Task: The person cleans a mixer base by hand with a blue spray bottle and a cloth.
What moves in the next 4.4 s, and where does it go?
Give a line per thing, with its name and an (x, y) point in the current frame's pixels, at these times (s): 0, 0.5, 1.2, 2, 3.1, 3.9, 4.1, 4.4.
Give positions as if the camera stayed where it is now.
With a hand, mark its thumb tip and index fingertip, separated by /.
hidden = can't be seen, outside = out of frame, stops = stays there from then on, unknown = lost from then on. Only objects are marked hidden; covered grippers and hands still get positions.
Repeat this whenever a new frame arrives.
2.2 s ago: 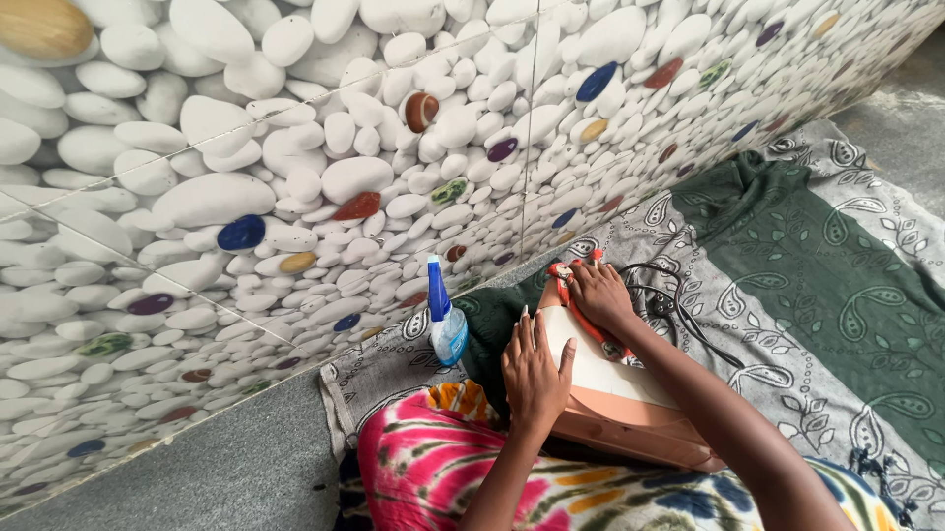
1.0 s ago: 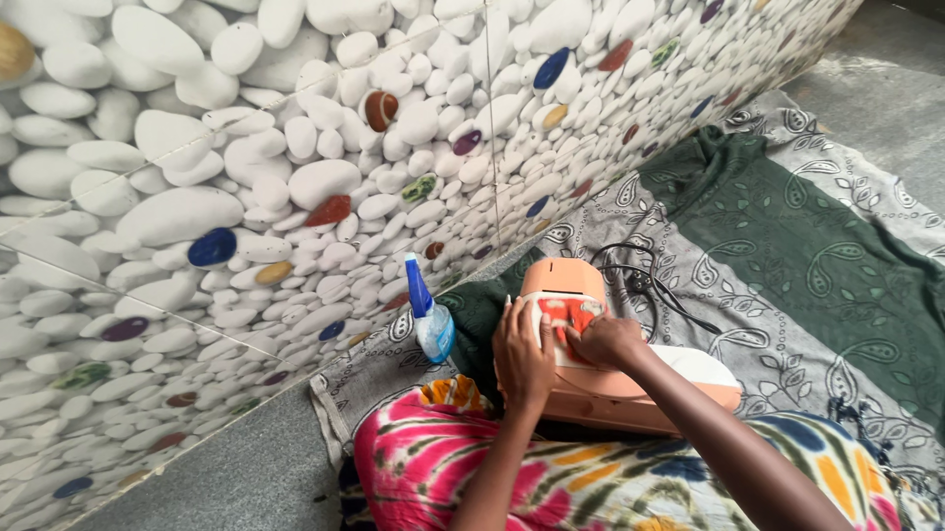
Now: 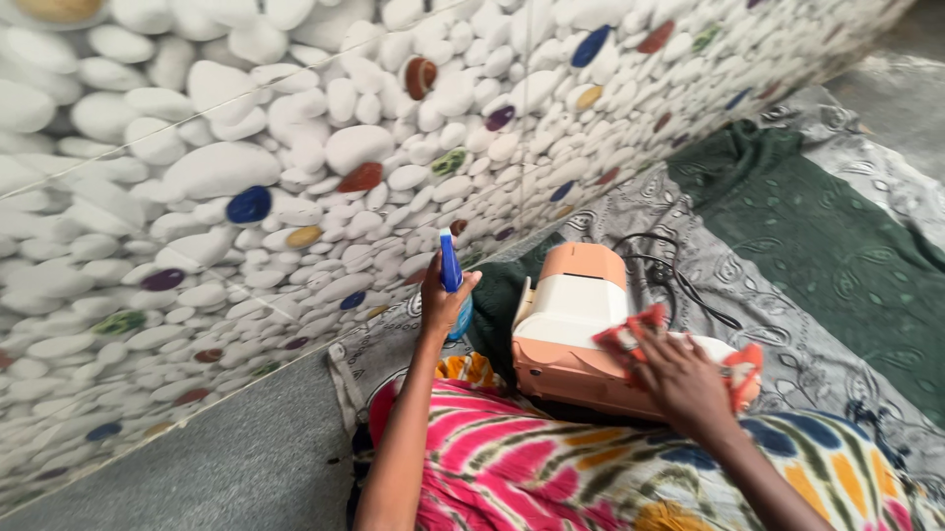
blue spray bottle: (456, 295) (491, 331) (498, 324) (443, 322) (468, 289) (471, 292) stops
orange-red patterned cloth: (672, 351) (730, 334) (731, 343) (581, 342) (681, 350) (547, 348) (555, 358) (534, 330)
left hand: (478, 276)/(452, 244) (549, 355)/(555, 337) (564, 350)/(572, 337) (468, 305)/(464, 290) (487, 281)/(467, 273) (484, 295)/(438, 278) (506, 322)/(478, 299) (519, 338)/(510, 305)
right hand: (631, 364)/(634, 324) (750, 331)/(727, 344) (756, 334)/(735, 340) (518, 336)/(532, 309) (662, 360)/(669, 330) (519, 357)/(518, 321) (534, 379)/(533, 340) (520, 338)/(517, 319)

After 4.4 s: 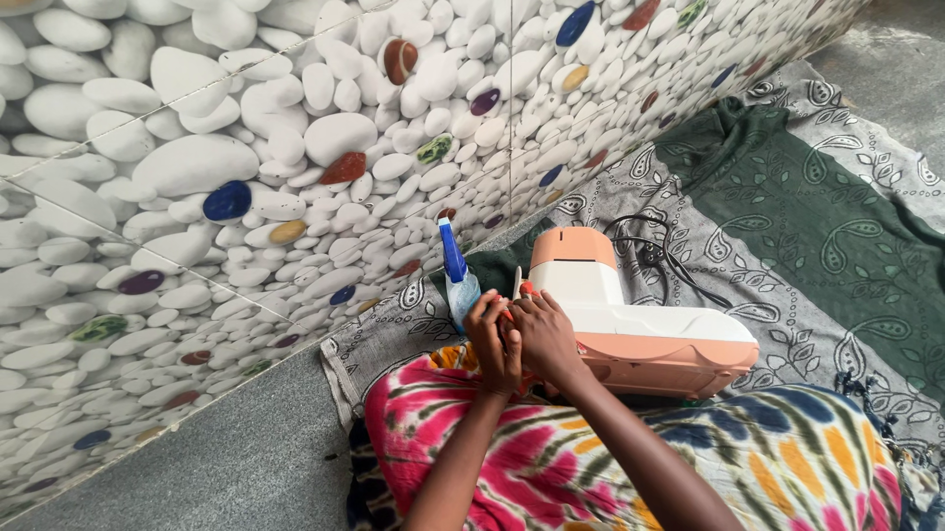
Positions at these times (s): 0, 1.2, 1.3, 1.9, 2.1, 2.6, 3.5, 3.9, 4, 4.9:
orange-red patterned cloth: (529, 322) (548, 340) (545, 331) (540, 319) (547, 327) (550, 318) (590, 312) (715, 349) (713, 356) (711, 341)
left hand: (513, 331)/(503, 298) (509, 324)/(505, 289) (508, 323)/(504, 289) (503, 320)/(502, 291) (510, 318)/(507, 290) (519, 315)/(509, 287) (582, 320)/(574, 299) (582, 319)/(568, 303) (582, 319)/(570, 306) (575, 322)/(570, 309)
right hand: (514, 330)/(510, 311) (536, 369)/(537, 334) (530, 354)/(531, 323) (520, 338)/(526, 310) (541, 337)/(549, 331) (534, 337)/(523, 310) (572, 337)/(571, 308) (704, 353)/(722, 326) (704, 367)/(727, 340) (699, 338)/(717, 314)

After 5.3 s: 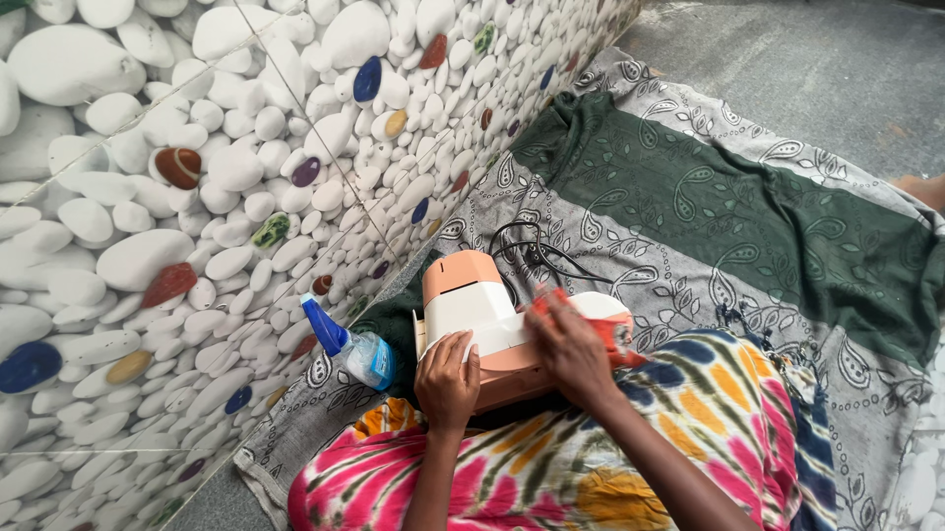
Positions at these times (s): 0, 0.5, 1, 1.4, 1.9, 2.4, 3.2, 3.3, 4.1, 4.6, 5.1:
orange-red patterned cloth: (576, 324) (567, 326) (582, 334) (505, 383) (448, 377) (480, 371) (447, 360) (444, 359) (462, 331) (465, 373) (494, 350)
left hand: (473, 346)/(468, 333) (472, 348)/(468, 335) (458, 359)/(460, 340) (418, 366)/(407, 336) (408, 385)/(396, 337) (432, 382)/(420, 335) (422, 379)/(413, 334) (424, 377)/(415, 333) (415, 372)/(414, 331) (420, 374)/(412, 335) (442, 348)/(431, 328)
right hand: (536, 331)/(532, 306) (550, 321)/(548, 303) (574, 319)/(572, 300) (464, 358)/(460, 346) (456, 411)/(433, 377) (462, 345)/(460, 338) (437, 376)/(425, 349) (450, 379)/(433, 351) (428, 305)/(435, 299) (443, 372)/(434, 360) (473, 341)/(460, 322)

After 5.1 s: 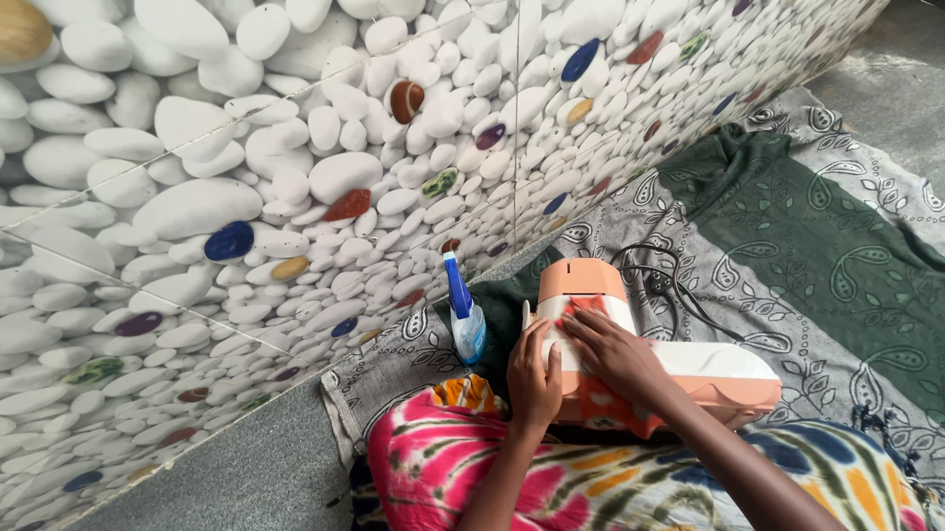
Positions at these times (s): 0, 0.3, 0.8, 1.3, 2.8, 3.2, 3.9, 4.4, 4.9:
orange-red patterned cloth: (596, 361) (579, 326) (595, 365) (583, 322) (577, 363) (613, 381) (580, 382) (574, 329) (606, 375)
left hand: (555, 342)/(548, 319) (559, 342)/(561, 334) (661, 394)/(654, 392) (679, 389)/(672, 384) (524, 337)/(525, 347) (546, 342)/(540, 339) (531, 364)/(513, 330) (536, 359)/(527, 330) (538, 363)/(526, 328)
right hand: (579, 346)/(569, 322) (556, 283)/(551, 258) (592, 348)/(595, 321) (569, 271)/(594, 249) (526, 364)/(533, 346) (607, 366)/(612, 344) (545, 361)/(537, 340) (537, 293)/(536, 286) (578, 398)/(554, 374)

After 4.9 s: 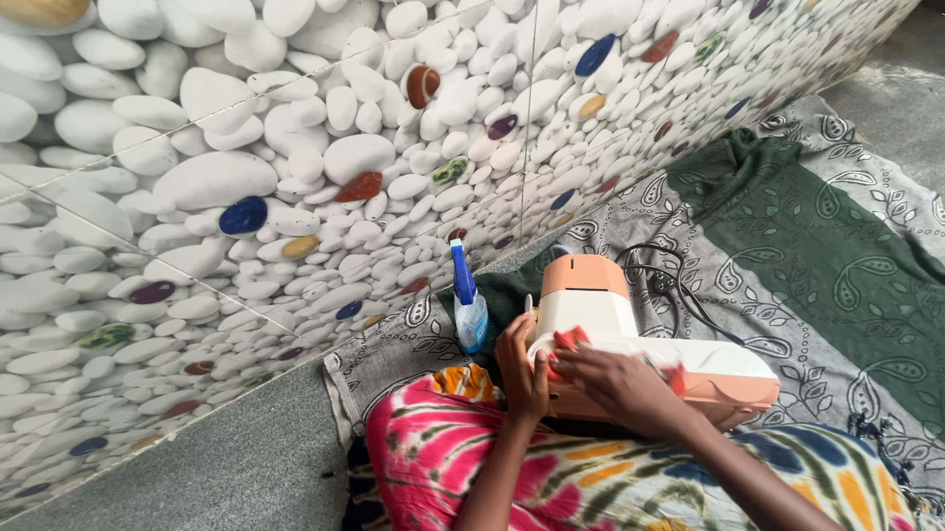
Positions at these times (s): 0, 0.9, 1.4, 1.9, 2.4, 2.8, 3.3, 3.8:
orange-red patterned cloth: (605, 366) (600, 338) (606, 347) (595, 297) (601, 365) (572, 361) (649, 359) (715, 371)
left hand: (540, 351)/(529, 317) (541, 339)/(548, 319) (576, 328)/(566, 312) (582, 324)/(563, 311) (570, 327)/(561, 298) (530, 329)/(528, 303) (615, 342)/(595, 313) (619, 342)/(599, 315)
right hand: (578, 387)/(554, 363) (575, 304)/(579, 276) (579, 312)/(606, 284) (579, 262)/(628, 260) (579, 356)/(617, 331) (532, 377)/(536, 334) (609, 363)/(617, 332) (710, 373)/(734, 349)

